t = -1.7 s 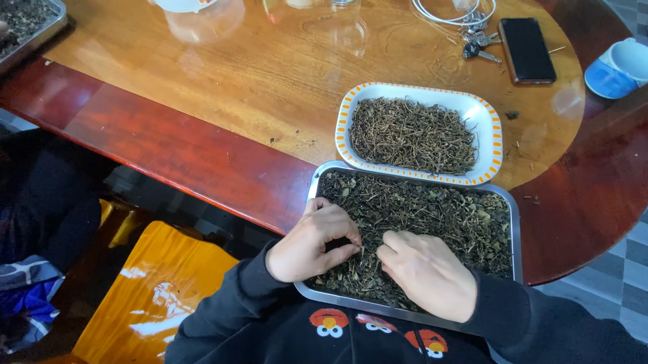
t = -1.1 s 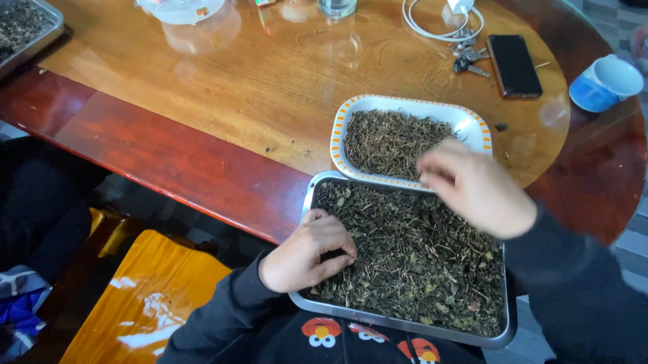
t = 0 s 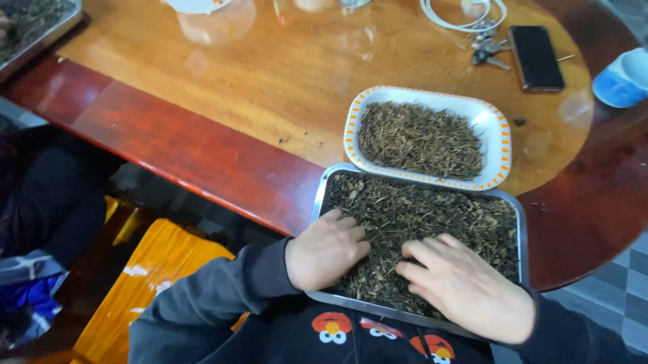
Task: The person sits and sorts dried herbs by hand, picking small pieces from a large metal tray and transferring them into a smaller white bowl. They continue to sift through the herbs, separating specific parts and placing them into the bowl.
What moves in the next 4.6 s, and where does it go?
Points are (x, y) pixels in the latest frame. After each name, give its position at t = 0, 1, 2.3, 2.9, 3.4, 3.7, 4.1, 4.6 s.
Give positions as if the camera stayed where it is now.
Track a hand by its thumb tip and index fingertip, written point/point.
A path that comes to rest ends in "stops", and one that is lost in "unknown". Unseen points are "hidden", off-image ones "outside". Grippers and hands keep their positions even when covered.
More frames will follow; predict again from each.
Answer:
left hand: (352, 259)/(353, 257) (351, 245)/(366, 247) (359, 303)/(361, 298) (335, 250)/(333, 252) (333, 233)/(348, 222) (349, 269)/(354, 265) (358, 290)/(360, 292) (360, 279)/(360, 275)
right hand: (409, 288)/(398, 273) (413, 296)/(412, 285) (427, 289)/(417, 271) (387, 270)/(395, 276) (419, 272)/(433, 278) (455, 197)/(447, 165) (440, 253)/(430, 234) (410, 268)/(415, 270)

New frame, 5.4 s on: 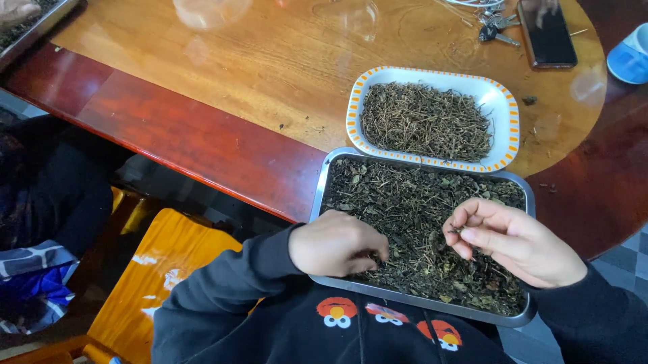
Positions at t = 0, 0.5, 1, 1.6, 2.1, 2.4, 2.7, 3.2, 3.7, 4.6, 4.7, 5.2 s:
small bunch of dried herb stems: (459, 231) (461, 245) hidden hidden hidden hidden hidden hidden hidden hidden hidden (498, 232)
left hand: (375, 264)/(383, 261) (376, 261)/(378, 263) (363, 265)/(362, 267) (364, 269)/(360, 267) (362, 256)/(357, 251) (364, 241)/(361, 242) (363, 224)/(361, 228) (410, 250)/(413, 249) (410, 244)/(410, 244) (416, 231)/(411, 226) (415, 233)/(409, 227) (389, 232)/(398, 236)
right hand: (464, 233)/(457, 230) (458, 247)/(451, 245) (442, 266)/(436, 266) (453, 261)/(444, 256) (476, 250)/(474, 236) (470, 257)/(471, 248) (462, 259)/(466, 257) (470, 242)/(469, 236) (477, 242)/(474, 239) (439, 256)/(436, 265) (442, 258)/(442, 261) (495, 219)/(482, 212)

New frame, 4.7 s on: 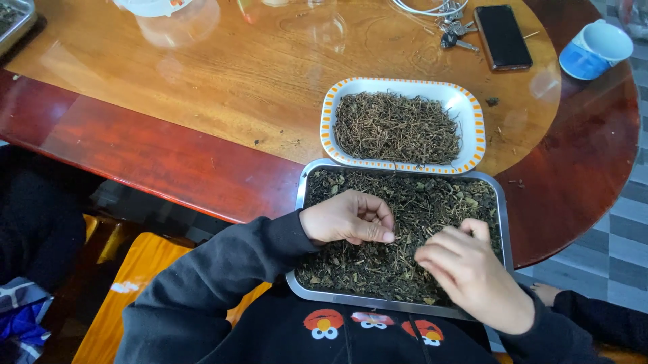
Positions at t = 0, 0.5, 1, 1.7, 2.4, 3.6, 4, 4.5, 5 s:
small bunch of dried herb stems: hidden (471, 231) hidden hidden (458, 222) (442, 246) (438, 237) (433, 242) hidden
left hand: (393, 239)/(388, 234) (369, 240)/(378, 243) (377, 249)/(381, 249) (369, 231)/(369, 233) (379, 257)/(373, 249) (373, 262)/(372, 263) (370, 264)/(365, 262) (369, 266)/(373, 262) (373, 266)/(375, 260)
right hand: (421, 262)/(422, 265) (468, 219)/(456, 213) (421, 259)/(416, 259) (412, 252)/(417, 255) (451, 213)/(436, 209) (435, 233)/(435, 242) (437, 236)/(431, 236) (423, 248)/(411, 251) (408, 272)/(413, 274)

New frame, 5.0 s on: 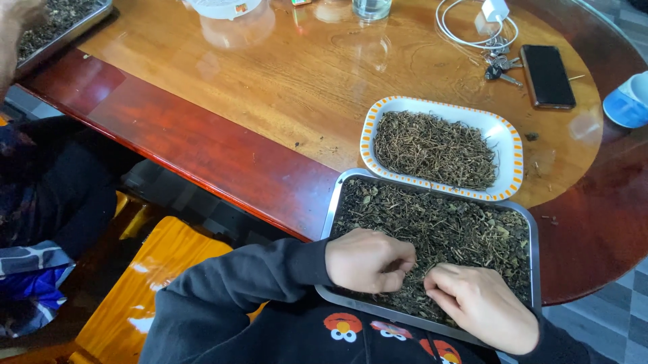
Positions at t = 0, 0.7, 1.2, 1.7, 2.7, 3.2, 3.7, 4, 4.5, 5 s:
small bunch of dried herb stems: hidden (374, 219) (371, 211) (370, 200) (398, 199) hidden hidden hidden hidden hidden
left hand: (397, 279)/(400, 273) (391, 237)/(388, 233) (368, 199)/(376, 200) (393, 210)/(392, 210) (418, 185)/(415, 192) (417, 203)/(424, 202) (425, 258)/(428, 243) (422, 233)/(417, 230) (418, 191)/(415, 197) (413, 188)/(413, 190)
right hand: (429, 291)/(434, 294) (454, 286)/(459, 292) (413, 238)/(411, 239) (438, 241)/(436, 242) (443, 239)/(439, 237) (430, 239)/(425, 237) (452, 220)/(443, 213) (445, 225)/(436, 224) (428, 250)/(422, 251) (455, 217)/(448, 215)

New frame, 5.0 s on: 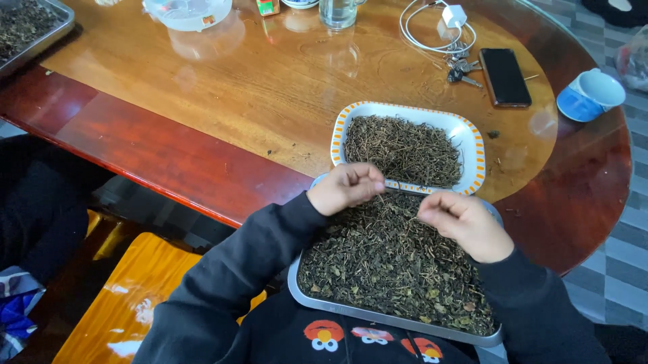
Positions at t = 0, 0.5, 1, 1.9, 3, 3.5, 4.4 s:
right hand: (424, 213)/(418, 212) (449, 188)/(447, 197) (418, 217)/(412, 217) (449, 202)/(444, 202) (420, 210)/(410, 215) (411, 229)/(405, 221) (417, 219)/(417, 218)

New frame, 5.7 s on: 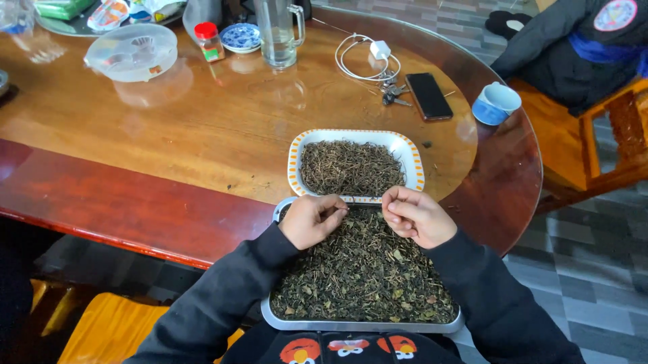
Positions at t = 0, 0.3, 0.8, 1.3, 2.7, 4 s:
left hand: (344, 212)/(346, 211) (345, 213)/(347, 213) (343, 215)/(344, 212) (344, 218)/(345, 216) (337, 204)/(339, 204) (335, 202)/(338, 203)
right hand: (389, 206)/(383, 204) (389, 207)/(384, 206) (387, 208)/(383, 207) (389, 206)/(384, 205) (389, 203)/(381, 207) (376, 222)/(369, 219)

